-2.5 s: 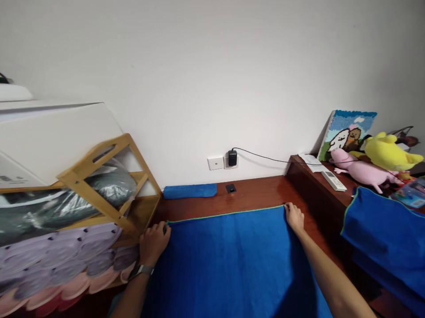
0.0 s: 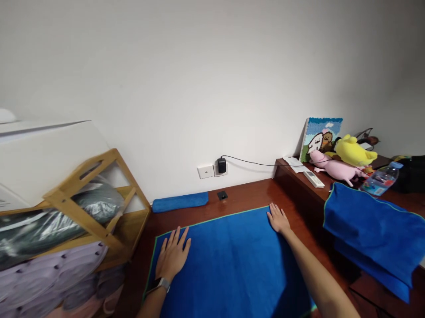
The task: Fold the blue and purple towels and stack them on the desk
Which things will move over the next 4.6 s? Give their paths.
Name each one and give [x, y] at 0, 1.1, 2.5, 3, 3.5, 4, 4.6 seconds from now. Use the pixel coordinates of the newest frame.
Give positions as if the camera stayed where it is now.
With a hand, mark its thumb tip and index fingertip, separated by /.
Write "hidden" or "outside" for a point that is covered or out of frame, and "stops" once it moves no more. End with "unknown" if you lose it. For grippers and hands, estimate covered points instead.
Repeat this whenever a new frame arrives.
blue towel with green trim: [226, 261] [223, 265] [223, 279] [230, 285] [233, 287] [231, 284] [229, 280]
left hand: [187, 242]/[186, 228] [177, 286]/[177, 263] outside/[169, 297] [227, 302]/[226, 276] [186, 314]/[181, 286] [174, 317]/[170, 291] [170, 314]/[168, 288]
right hand: [267, 212]/[269, 204] [234, 247]/[234, 232] [291, 256]/[291, 240] [252, 277]/[250, 256] [253, 278]/[251, 256] [253, 276]/[252, 255] [281, 260]/[279, 244]

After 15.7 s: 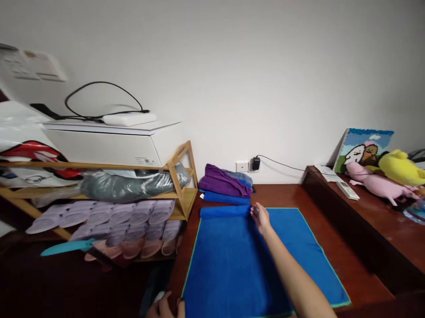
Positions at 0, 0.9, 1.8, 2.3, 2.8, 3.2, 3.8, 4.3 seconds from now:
blue towel with green trim: [256, 256] [256, 256] [256, 256] [257, 252] [257, 244] [257, 242] [256, 248] [253, 250]
folded dark blue towel: [225, 211] [223, 205] stops
right hand: [252, 201]/[253, 204] [229, 205]/[224, 196] [282, 249]/[279, 241] [301, 264]/[297, 250] [262, 222]/[259, 213] [239, 208]/[236, 205] [250, 229]/[248, 218] [286, 221]/[287, 212]

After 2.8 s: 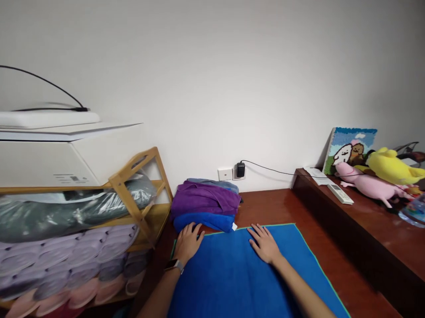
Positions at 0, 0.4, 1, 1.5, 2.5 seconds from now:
blue towel with green trim: [246, 272] [246, 269] [245, 279] [241, 281] [241, 289]
left hand: [201, 232]/[202, 226] [199, 227]/[201, 226] [198, 252]/[199, 239] [197, 250]/[195, 237] [226, 276]/[227, 257]
right hand: [251, 242]/[247, 230] [223, 227]/[219, 223] [236, 253]/[234, 238] [279, 237]/[279, 225] [246, 274]/[244, 252]

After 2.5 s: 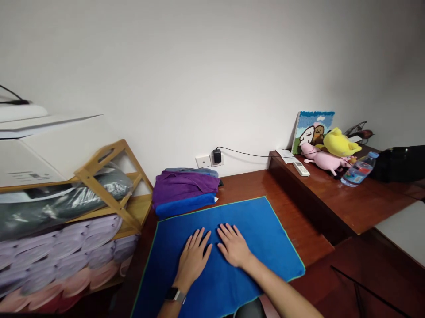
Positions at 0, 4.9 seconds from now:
blue towel with green trim: [219, 252] [144, 310]
left hand: [206, 245]/[207, 231] outside
right hand: [223, 240]/[221, 225] [250, 215]/[256, 208]

